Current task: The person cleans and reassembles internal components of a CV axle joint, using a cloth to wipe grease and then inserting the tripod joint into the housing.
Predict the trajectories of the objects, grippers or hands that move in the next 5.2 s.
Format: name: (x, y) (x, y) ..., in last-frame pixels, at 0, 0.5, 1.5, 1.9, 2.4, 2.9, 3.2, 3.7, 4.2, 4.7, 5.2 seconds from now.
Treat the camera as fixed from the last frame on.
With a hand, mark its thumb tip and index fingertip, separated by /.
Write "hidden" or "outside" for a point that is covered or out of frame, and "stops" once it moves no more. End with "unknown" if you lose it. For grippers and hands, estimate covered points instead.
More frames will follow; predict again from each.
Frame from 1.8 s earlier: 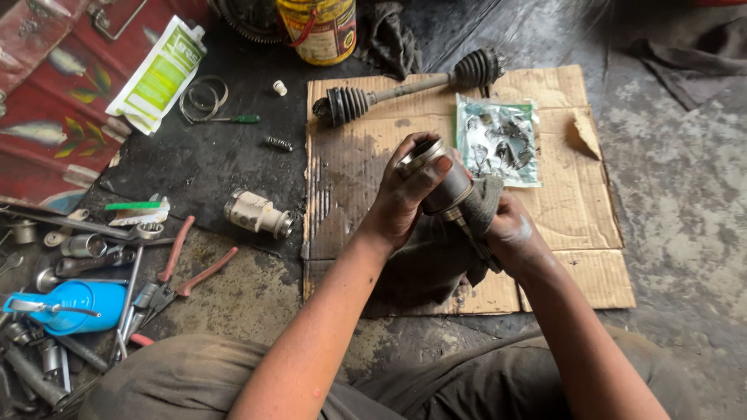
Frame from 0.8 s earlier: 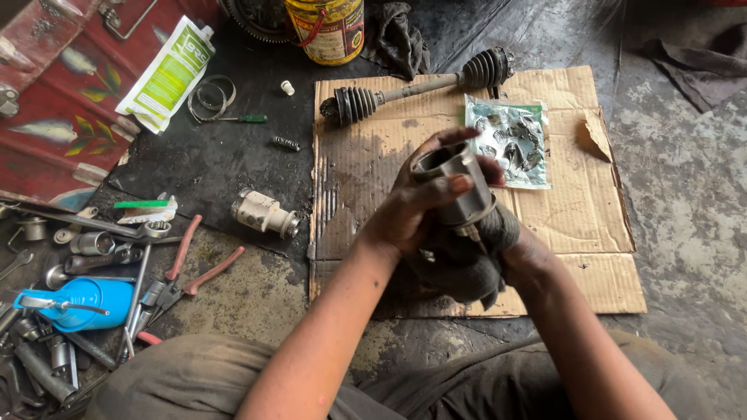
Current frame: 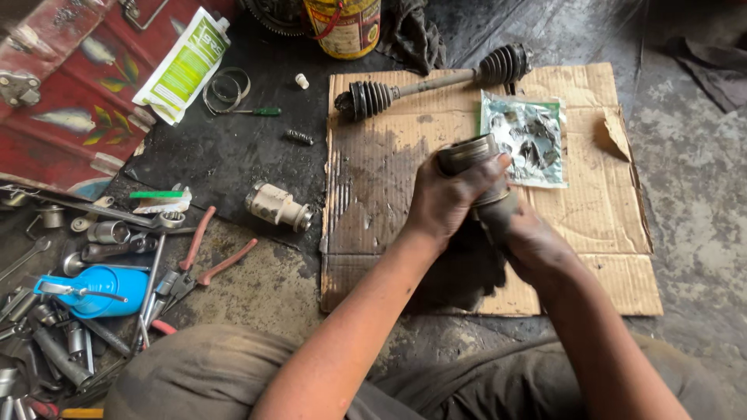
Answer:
steel CV joint housing with splined shaft: (481, 181) (483, 201) (446, 179) (454, 188) (454, 187) (453, 189) (430, 178) (409, 175) (396, 199) (387, 193) (403, 204)
dark grey knitted rag: (465, 262) (470, 276) (464, 229) (463, 243) (461, 242) (461, 247) (474, 254) (668, 304) (619, 275) stops
folded dark brown sandpaper: hidden hidden (487, 269) (487, 269) (487, 269) (487, 269) (487, 269) (487, 269) (487, 269) (456, 233) hidden
flat steel blade: hidden hidden hidden hidden hidden hidden (443, 237) (443, 237) (443, 237) (443, 237) (461, 235)
left hand: (507, 168)/(501, 168) (496, 176)/(504, 159) (448, 144)/(438, 149) (455, 145)/(449, 145) (457, 148)/(443, 145) (447, 145)/(444, 146) (396, 125)/(406, 128) (342, 114)/(393, 90) (433, 204)/(388, 175) (382, 216)/(367, 163) (395, 232)/(396, 194)
right hand: (481, 212)/(472, 207) (492, 220)/(471, 214) (455, 217)/(457, 205) (476, 197)/(465, 204) (475, 199)/(467, 207) (487, 183)/(472, 201) (513, 191)/(461, 209) (703, 217)/(704, 215) (499, 289)/(494, 242) (452, 233)/(463, 224) (455, 248)/(479, 246)

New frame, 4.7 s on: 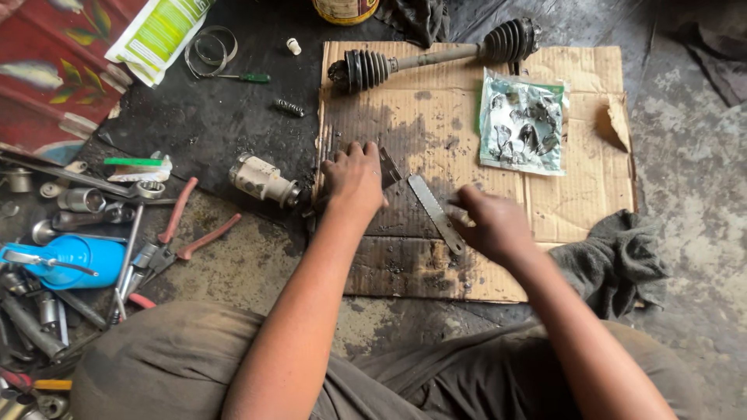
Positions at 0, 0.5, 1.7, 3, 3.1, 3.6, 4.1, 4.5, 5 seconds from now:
steel CV joint housing with splined shaft: (386, 173) (402, 184) (445, 179) (443, 189) (445, 189) (443, 189) (447, 184) (445, 190) (447, 192)
folded dark brown sandpaper: (460, 217) hidden (484, 171) (489, 218) (480, 208) (458, 184) (443, 203) (453, 184) (455, 189)
flat steel blade: (434, 213) (462, 219) (555, 219) stops
left hand: (379, 196)/(368, 140) (393, 213)/(395, 174) (482, 191)/(458, 166) (453, 217)/(430, 170) (450, 219)/(431, 176) (430, 211)/(432, 160) (420, 200)/(436, 157) (422, 201)/(437, 162) (418, 205)/(440, 162)
right hand: (450, 217)/(461, 208) (452, 233)/(476, 231) (483, 176)/(474, 168) (472, 209)/(480, 210) (473, 195)/(488, 203) (454, 190)/(459, 190) (444, 205)/(453, 211) (464, 186)/(476, 196) (470, 188)/(479, 197)

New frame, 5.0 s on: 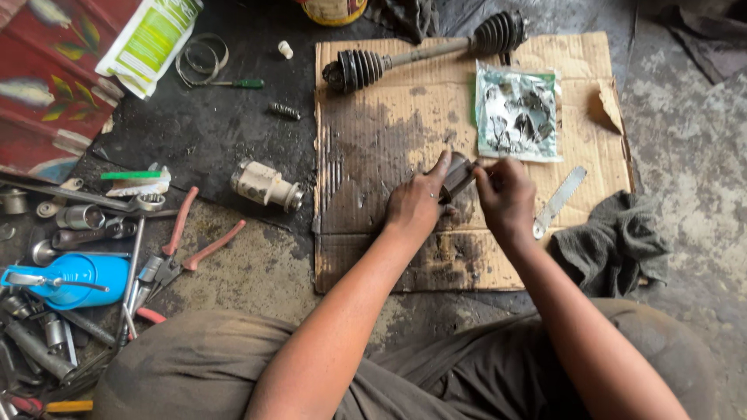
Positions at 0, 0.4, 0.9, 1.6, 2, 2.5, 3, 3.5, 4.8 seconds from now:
folded dark brown sandpaper: (473, 171) hidden hidden hidden (490, 173) (475, 170) (487, 167) (483, 170) (522, 153)
left hand: (426, 192)/(446, 149) (427, 184)/(450, 146) (425, 180)/(448, 147) (421, 184)/(449, 144) (451, 201)/(437, 151) (431, 191)/(442, 147) (443, 195)/(438, 151) (434, 195)/(441, 150) (470, 146)/(424, 110)
right hand: (477, 173)/(487, 181) (458, 186)/(466, 194) (465, 181)/(470, 187) (517, 160)/(524, 161) (482, 175)/(487, 166) (471, 177)/(477, 174) (483, 169)/(490, 170) (474, 172)/(483, 174) (550, 128)/(513, 133)

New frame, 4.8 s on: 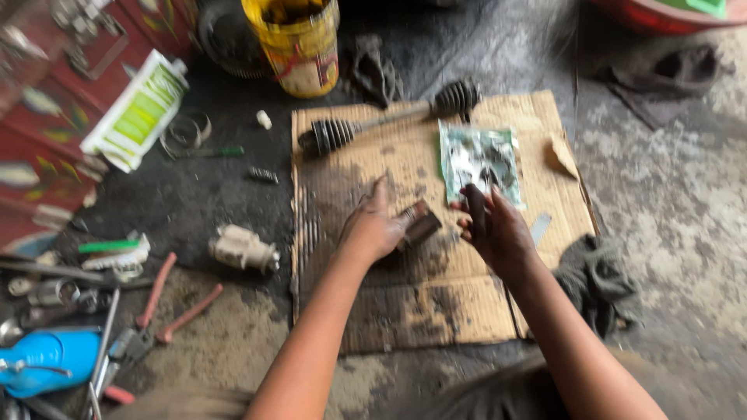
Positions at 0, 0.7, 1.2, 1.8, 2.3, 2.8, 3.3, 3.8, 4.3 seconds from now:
folded dark brown sandpaper: (475, 210) (468, 202) (464, 208) (442, 218) (422, 233) (434, 220) (438, 221) (440, 218) (433, 217)
left hand: (424, 208)/(383, 176) (398, 186)/(395, 181) (411, 253)/(400, 215) (425, 247)/(409, 213) (415, 244)/(400, 201) (420, 244)/(400, 202) (422, 245)/(398, 204) (401, 251)/(392, 205) (402, 249)/(392, 206)
right hand: (495, 187)/(464, 193) (495, 185)/(465, 186) (467, 200)/(459, 194) (433, 225)/(434, 209) (419, 242)/(420, 236) (436, 222)/(435, 230) (436, 225)/(440, 228) (437, 223)/(443, 224) (432, 220)/(436, 226)

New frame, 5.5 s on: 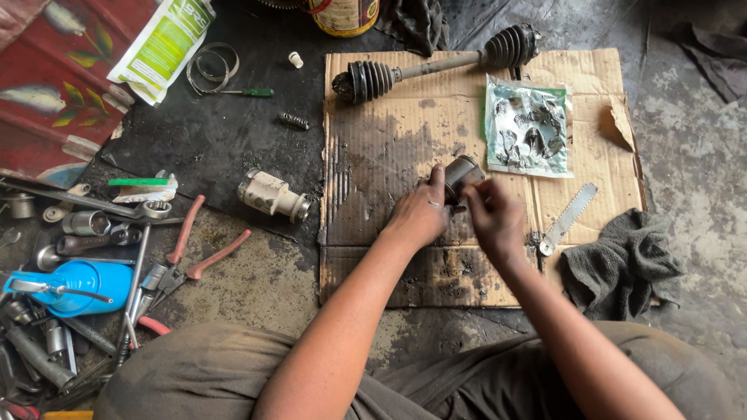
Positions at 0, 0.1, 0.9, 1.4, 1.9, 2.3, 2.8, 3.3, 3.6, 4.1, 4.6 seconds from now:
right hand: (469, 192)/(473, 198) (468, 190)/(473, 199) (472, 187)/(480, 197) (469, 195)/(470, 200) (469, 201)/(477, 209) (485, 185)/(483, 191) (480, 187)/(482, 199) (480, 189)/(483, 203) (469, 197)/(478, 210) (467, 206)/(472, 212) (465, 208)/(471, 211)

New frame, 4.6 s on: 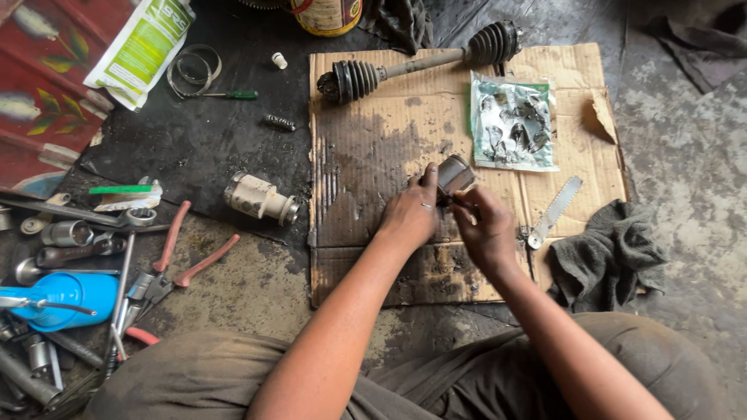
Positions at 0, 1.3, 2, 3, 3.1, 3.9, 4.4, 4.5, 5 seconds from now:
folded dark brown sandpaper: (458, 203) (516, 171) (524, 169) (449, 196) (474, 170) (472, 170) (465, 177) (462, 179) (471, 170)
left hand: (425, 204)/(429, 157) (422, 215)/(410, 188) (425, 214)/(414, 189) (420, 199)/(418, 173) stops
right hand: (454, 208)/(460, 210) (529, 156)/(510, 158) (541, 152)/(521, 157) (456, 181)/(465, 190) (465, 177)/(477, 183) (469, 180)/(477, 187) (460, 179)/(471, 185) (455, 186)/(465, 187) (464, 175)/(473, 182)

